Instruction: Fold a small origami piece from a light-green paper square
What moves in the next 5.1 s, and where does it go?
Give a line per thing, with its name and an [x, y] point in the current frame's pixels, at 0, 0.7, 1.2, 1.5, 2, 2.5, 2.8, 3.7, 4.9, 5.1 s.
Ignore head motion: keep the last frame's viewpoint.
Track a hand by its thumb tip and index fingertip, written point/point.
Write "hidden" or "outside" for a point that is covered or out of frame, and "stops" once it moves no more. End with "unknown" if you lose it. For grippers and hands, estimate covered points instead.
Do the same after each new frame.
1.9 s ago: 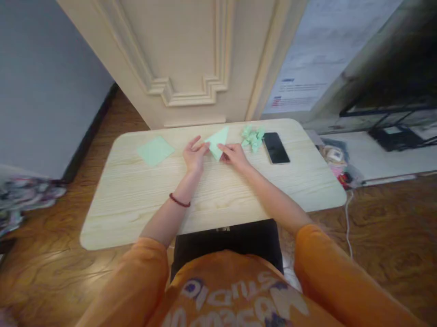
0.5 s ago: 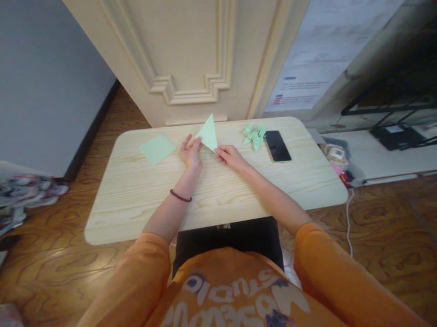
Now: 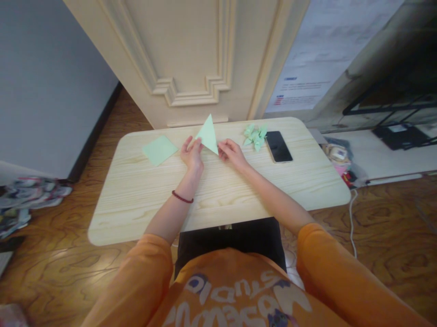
light-green origami paper: [208, 135] [215, 151] [208, 148] [200, 144] [219, 149] [222, 152] [225, 150] [224, 146] [211, 148] [214, 147]
left hand: [200, 138]/[191, 136] [220, 145]/[213, 138] [211, 140]/[202, 134] [201, 136]/[192, 132] [216, 144]/[210, 139] [219, 148]/[216, 145] [211, 149]/[211, 143] [220, 152]/[219, 139] [213, 151]/[213, 145] [214, 154]/[212, 143]
right hand: [216, 142]/[220, 148] [219, 147]/[220, 150] [223, 148]/[223, 150] [228, 145]/[229, 147] [225, 140]/[230, 144] [221, 146]/[223, 146] [225, 143]/[227, 142] [226, 138]/[226, 139] [224, 156]/[215, 153] [226, 154]/[217, 152]

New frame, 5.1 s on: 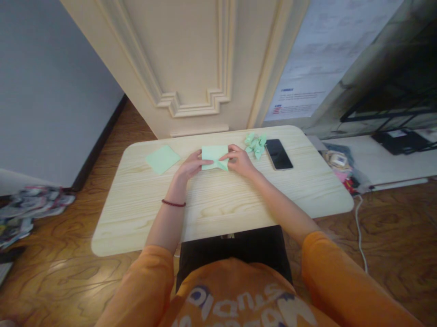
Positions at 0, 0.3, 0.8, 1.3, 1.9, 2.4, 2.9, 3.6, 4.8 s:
light-green origami paper: [215, 156] [216, 158] [216, 159] [221, 153] [220, 156] [221, 154] [224, 154] stops
left hand: [216, 163]/[213, 152] [217, 161]/[214, 154] [219, 164]/[217, 157] [222, 161]/[223, 158] [223, 156]/[216, 146] [222, 153]/[213, 150] [221, 152]/[215, 146] [220, 150]/[217, 147] [222, 151]/[216, 144]
right hand: [228, 163]/[219, 161] [226, 163]/[219, 161] [222, 166]/[221, 162] [224, 154]/[229, 155] [223, 156]/[225, 145] [222, 158]/[222, 153] [223, 156]/[225, 153] stops

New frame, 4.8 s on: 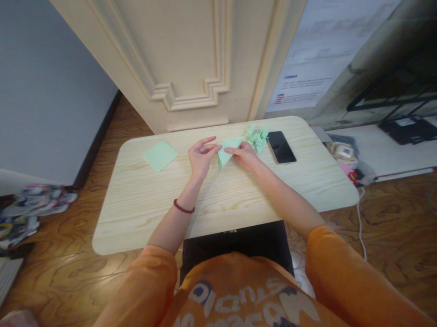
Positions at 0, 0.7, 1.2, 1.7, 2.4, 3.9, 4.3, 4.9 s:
left hand: [222, 146]/[215, 138] [222, 146]/[216, 148] [217, 143]/[212, 148] [221, 146]/[215, 150] [225, 148]/[217, 150] [226, 150]/[218, 153] [225, 149]/[218, 152] [219, 144]/[213, 149]
right hand: [224, 150]/[225, 145] [224, 151]/[224, 146] [225, 148]/[225, 149] [226, 146]/[228, 146] [236, 137]/[241, 137] [235, 134]/[237, 151] [230, 137]/[236, 154] [224, 143]/[230, 158]

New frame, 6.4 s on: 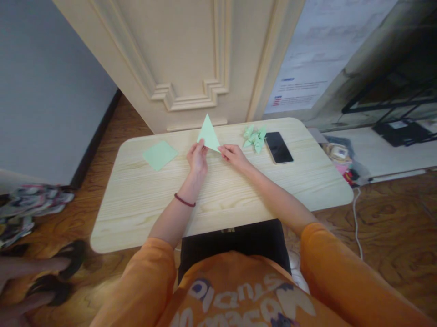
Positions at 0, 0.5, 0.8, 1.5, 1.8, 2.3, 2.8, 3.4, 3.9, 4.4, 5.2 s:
light-green origami paper: [208, 135] [220, 141] [224, 144] [212, 149] [206, 147] [220, 152] [224, 155] [232, 146] [224, 150] [217, 149] [220, 148]
left hand: [204, 138]/[200, 147] [215, 140]/[209, 147] [223, 146]/[217, 147] [211, 139]/[207, 142] [203, 138]/[200, 141] [216, 145]/[211, 145] [220, 150]/[219, 151] [204, 146]/[205, 146] [219, 148]/[217, 142] [210, 140]/[208, 141] [216, 149]/[213, 144]
right hand: [216, 146]/[223, 158] [224, 139]/[227, 145] [228, 143]/[230, 146] [227, 147]/[228, 150] [230, 143]/[232, 147] [227, 142]/[229, 141] [223, 148]/[226, 139] [234, 139]/[238, 134] [228, 145]/[229, 140] [221, 149]/[221, 146] [226, 143]/[230, 148]

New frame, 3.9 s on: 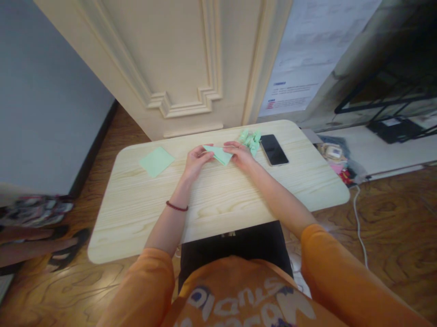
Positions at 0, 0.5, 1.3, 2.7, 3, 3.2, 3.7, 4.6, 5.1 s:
light-green origami paper: [220, 154] [213, 154] [216, 153] [215, 146] [217, 145] [215, 147] [216, 147] [216, 143] [216, 147]
left hand: [215, 153]/[212, 147] [205, 145]/[204, 146] [211, 154]/[209, 149] [206, 151]/[204, 140] [211, 155]/[212, 148] [217, 156]/[213, 151] [218, 156]/[212, 150] [212, 152]/[207, 148] [214, 153]/[211, 152]
right hand: [223, 149]/[225, 145] [217, 154]/[216, 150] [221, 147]/[226, 152] [218, 155]/[218, 154] [220, 150]/[222, 152] [218, 151]/[221, 152] [216, 156]/[221, 149] [224, 146]/[229, 144] [219, 156]/[221, 152]

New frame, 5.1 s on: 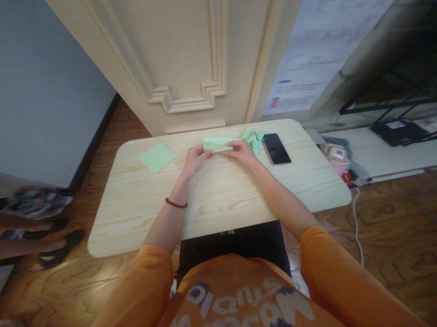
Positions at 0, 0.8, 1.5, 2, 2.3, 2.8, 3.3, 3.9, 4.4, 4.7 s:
light-green origami paper: [218, 144] [217, 145] [217, 145] [217, 157] [218, 151] [214, 149] [220, 141] [218, 142] stops
left hand: [216, 151]/[213, 149] [215, 150]/[213, 149] [216, 154]/[215, 152] [211, 158]/[209, 159] [207, 145]/[206, 140] [211, 152]/[210, 145] [216, 154]/[214, 146] [216, 152]/[213, 150] stops
right hand: [221, 153]/[223, 149] [220, 155]/[223, 151] [221, 154]/[221, 151] [224, 156]/[217, 153] [228, 152]/[221, 149] stops

